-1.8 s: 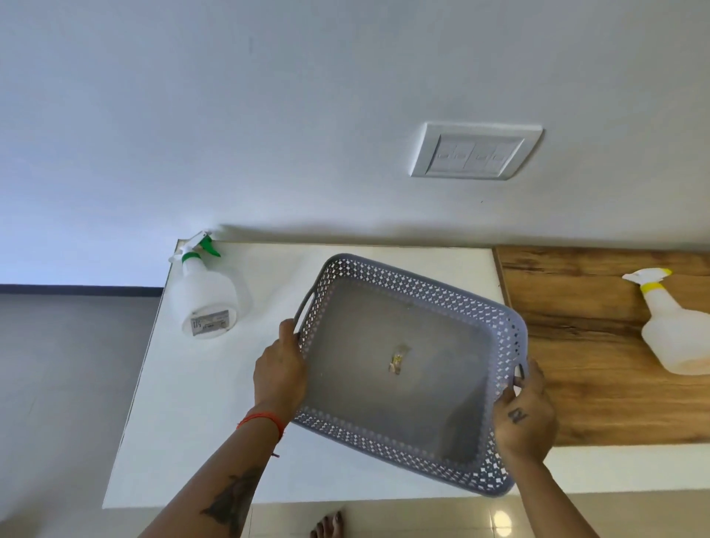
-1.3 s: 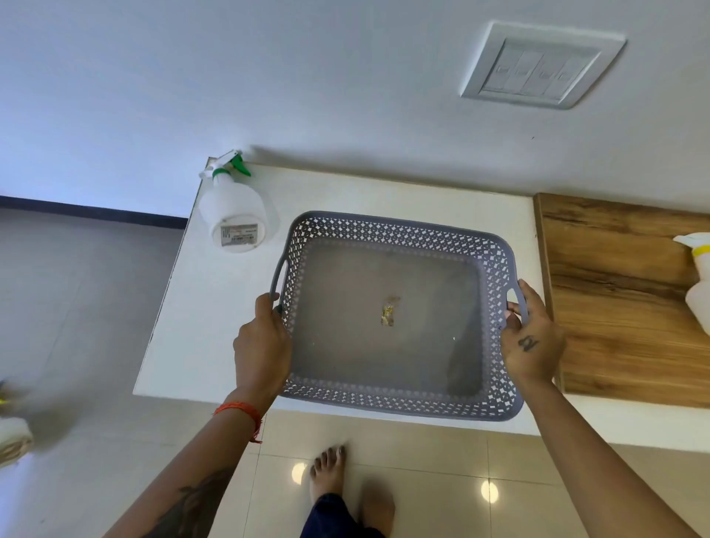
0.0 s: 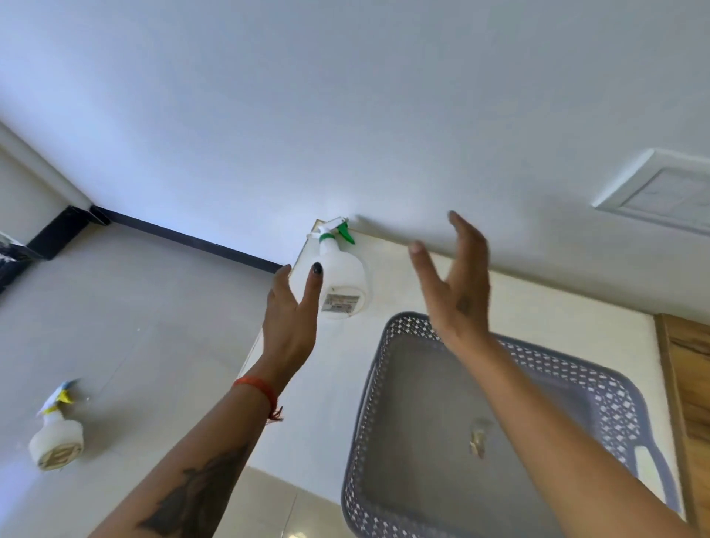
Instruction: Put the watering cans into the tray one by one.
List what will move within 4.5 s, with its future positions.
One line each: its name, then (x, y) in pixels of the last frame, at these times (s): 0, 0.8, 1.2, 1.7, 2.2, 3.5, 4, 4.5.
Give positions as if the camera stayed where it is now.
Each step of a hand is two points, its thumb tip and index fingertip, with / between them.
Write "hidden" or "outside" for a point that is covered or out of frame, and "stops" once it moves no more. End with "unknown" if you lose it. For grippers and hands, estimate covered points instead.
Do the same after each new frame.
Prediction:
spray bottle with green collar and trigger: (338, 275) (344, 259) (461, 296) (441, 350) (428, 350) hidden (417, 352) (417, 352)
left hand: (315, 268)/(291, 262) (338, 261)/(325, 246) (478, 353)/(421, 274) (443, 394)/(412, 337) (434, 387)/(406, 335) outside outside outside/(633, 379)
right hand: (417, 243)/(450, 213) (343, 251)/(353, 239) (440, 271)/(452, 252) (415, 374)/(428, 340) (418, 383)/(425, 330) outside outside (708, 383)/(697, 357)

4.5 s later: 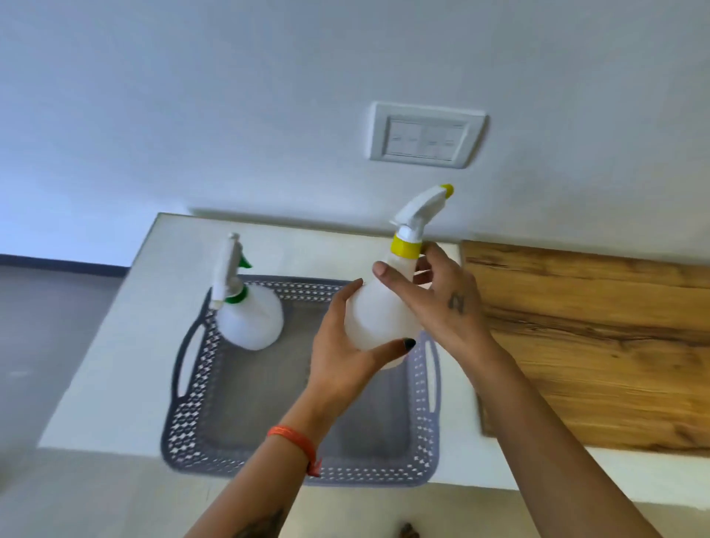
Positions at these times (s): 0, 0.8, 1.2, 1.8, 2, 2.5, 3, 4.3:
spray bottle with white head and yellow nozzle: (386, 297) (321, 310) (322, 313) (315, 313) stops
left hand: (412, 342)/(365, 280) (341, 367)/(288, 315) (341, 378)/(293, 325) outside/(576, 483) outside outside outside outside
right hand: (378, 262)/(398, 252) (294, 312)/(313, 294) (314, 333)/(326, 288) outside/(648, 507) outside outside outside outside

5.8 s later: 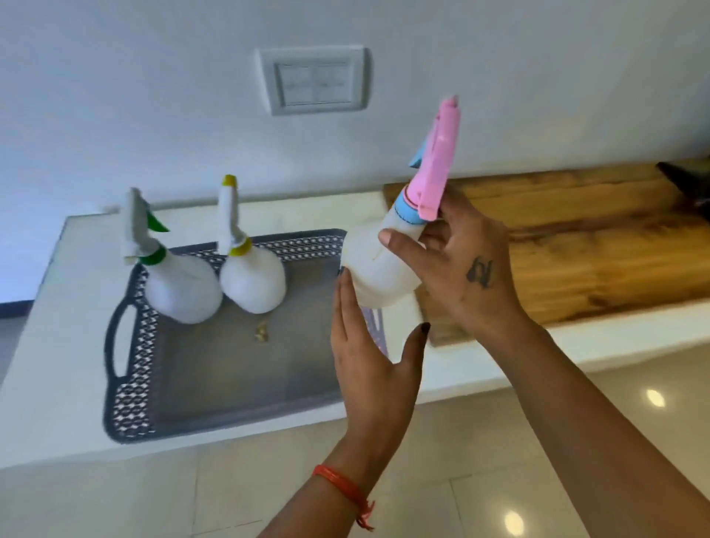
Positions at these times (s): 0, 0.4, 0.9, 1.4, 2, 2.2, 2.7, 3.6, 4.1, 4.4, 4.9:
spray bottle with pink head and blue trigger: (388, 246) (317, 256) (320, 264) stops
left hand: (428, 323)/(350, 265) (347, 301)/(294, 264) (352, 302)/(299, 272) (463, 345)/(430, 293) outside outside outside outside outside outside outside
right hand: (380, 231)/(403, 192) (307, 249)/(319, 223) (306, 261)/(316, 231) (468, 304)/(489, 268) outside outside outside outside outside outside outside

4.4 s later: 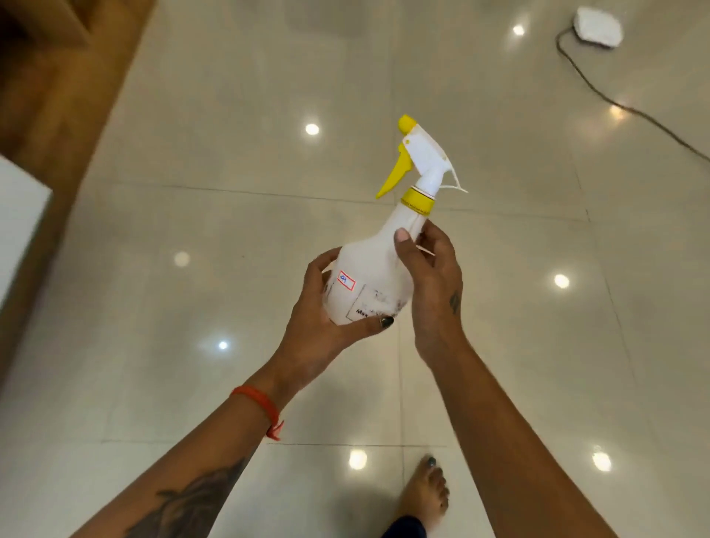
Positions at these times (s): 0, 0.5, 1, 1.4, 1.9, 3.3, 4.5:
labelled spray bottle with yellow trigger and nozzle: (375, 272) outside hidden hidden hidden hidden hidden
left hand: (394, 326)/(352, 250) outside unknown
right hand: (394, 233)/(405, 218) outside unknown

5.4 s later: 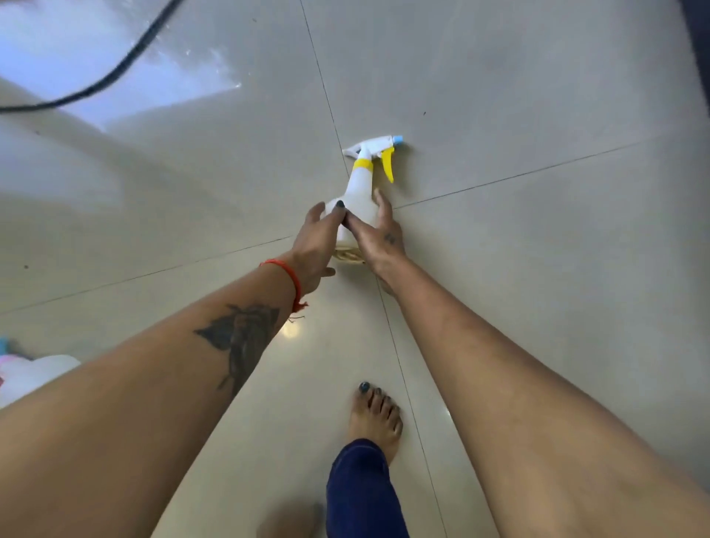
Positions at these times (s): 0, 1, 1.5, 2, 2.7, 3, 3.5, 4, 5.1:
spray bottle with yellow trigger and blue nozzle: (356, 213) outside hidden hidden hidden hidden hidden hidden hidden
left hand: (343, 209)/(326, 202) outside/(681, 285) unknown
right hand: (340, 207)/(374, 188) outside unknown

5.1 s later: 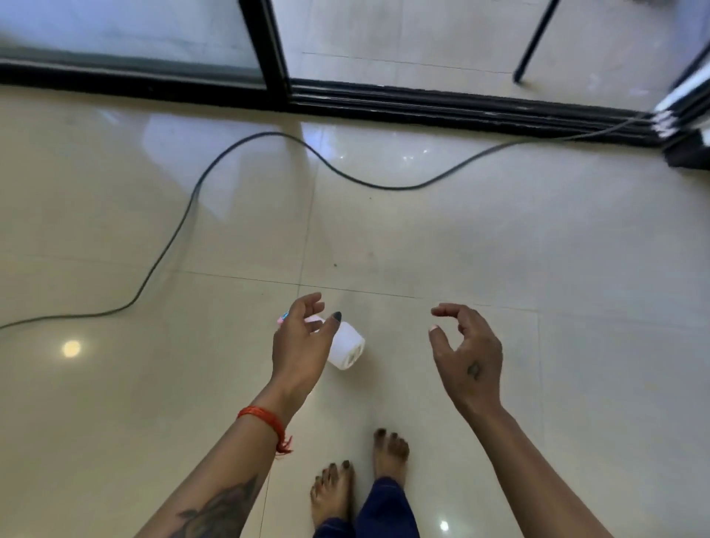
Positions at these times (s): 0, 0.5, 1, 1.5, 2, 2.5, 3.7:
spray bottle with blue head and pink trigger: (338, 342) (330, 337) (334, 332) (456, 355) outside hidden outside
left hand: (335, 312)/(323, 291) (320, 337)/(307, 335) (334, 334)/(326, 332) (481, 374)/(452, 332) outside unknown
right hand: (435, 327)/(432, 309) (322, 340)/(334, 313) (326, 349)/(339, 321) (450, 383)/(485, 336) outside unknown

